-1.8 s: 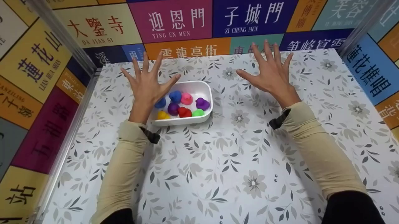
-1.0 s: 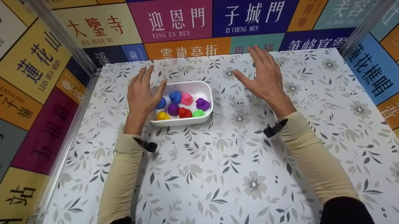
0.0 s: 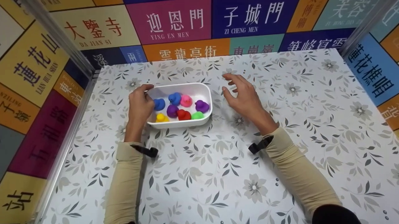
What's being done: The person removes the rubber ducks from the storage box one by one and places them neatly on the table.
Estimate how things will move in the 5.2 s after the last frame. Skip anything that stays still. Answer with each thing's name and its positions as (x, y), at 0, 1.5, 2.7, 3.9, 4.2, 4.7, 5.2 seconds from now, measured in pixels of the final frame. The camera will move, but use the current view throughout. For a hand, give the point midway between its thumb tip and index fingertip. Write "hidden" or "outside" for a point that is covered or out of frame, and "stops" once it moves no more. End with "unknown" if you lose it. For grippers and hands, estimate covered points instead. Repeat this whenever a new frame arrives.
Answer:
purple rubber duck: (202, 106) (201, 106) (196, 99) (206, 82) (214, 80) (222, 92) (221, 94)
right hand: (226, 80) (202, 103) (201, 98) (210, 81) (217, 78) (224, 89) (222, 92)

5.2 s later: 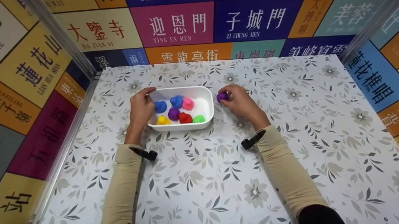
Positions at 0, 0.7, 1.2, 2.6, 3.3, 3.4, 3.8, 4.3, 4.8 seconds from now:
green rubber duck: (199, 119) (199, 119) (199, 119) (199, 119) (199, 119) (199, 119) (198, 118) (197, 115) (194, 111)
right hand: (224, 95) (222, 93) (219, 92) (202, 100) (195, 112) (195, 114) (197, 119) (194, 117) (195, 112)

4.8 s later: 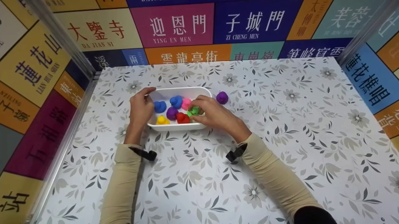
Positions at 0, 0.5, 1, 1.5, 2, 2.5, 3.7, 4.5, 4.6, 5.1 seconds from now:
green rubber duck: (194, 111) (193, 110) (199, 105) (211, 103) (220, 96) (230, 93) (234, 98) stops
right hand: (194, 112) (194, 109) (201, 105) (213, 102) (223, 95) (232, 91) (237, 95) (235, 95) (235, 95) (230, 92)

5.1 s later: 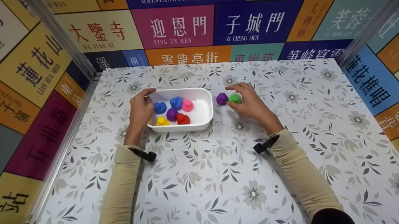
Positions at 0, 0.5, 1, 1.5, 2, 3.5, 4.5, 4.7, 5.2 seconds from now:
red rubber duck: (183, 119) (183, 119) (183, 119) (183, 119) (183, 119) (184, 116) (184, 112) (185, 110) (193, 109)
right hand: (230, 93) (219, 94) (206, 100) (195, 104) (188, 108) (184, 113) (186, 109) (186, 109) (192, 109)

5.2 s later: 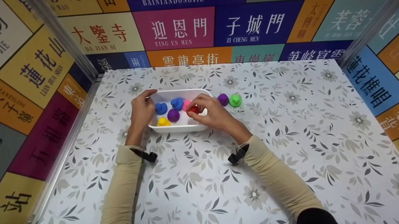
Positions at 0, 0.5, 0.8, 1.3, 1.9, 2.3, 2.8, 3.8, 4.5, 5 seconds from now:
red rubber duck: (193, 110) (205, 102) (216, 99) (237, 92) (250, 90) (250, 94) (249, 99) stops
right hand: (193, 109) (207, 100) (218, 98) (239, 90) (253, 89) (255, 91) (252, 97) (250, 98) (249, 97) (242, 96)

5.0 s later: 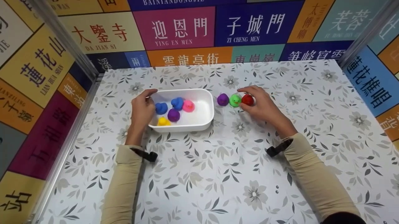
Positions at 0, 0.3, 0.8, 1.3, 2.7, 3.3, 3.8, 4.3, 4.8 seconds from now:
right hand: (242, 96) (232, 96) (217, 99) (200, 102) (191, 103) (193, 106) (194, 106) (190, 102) (192, 100)

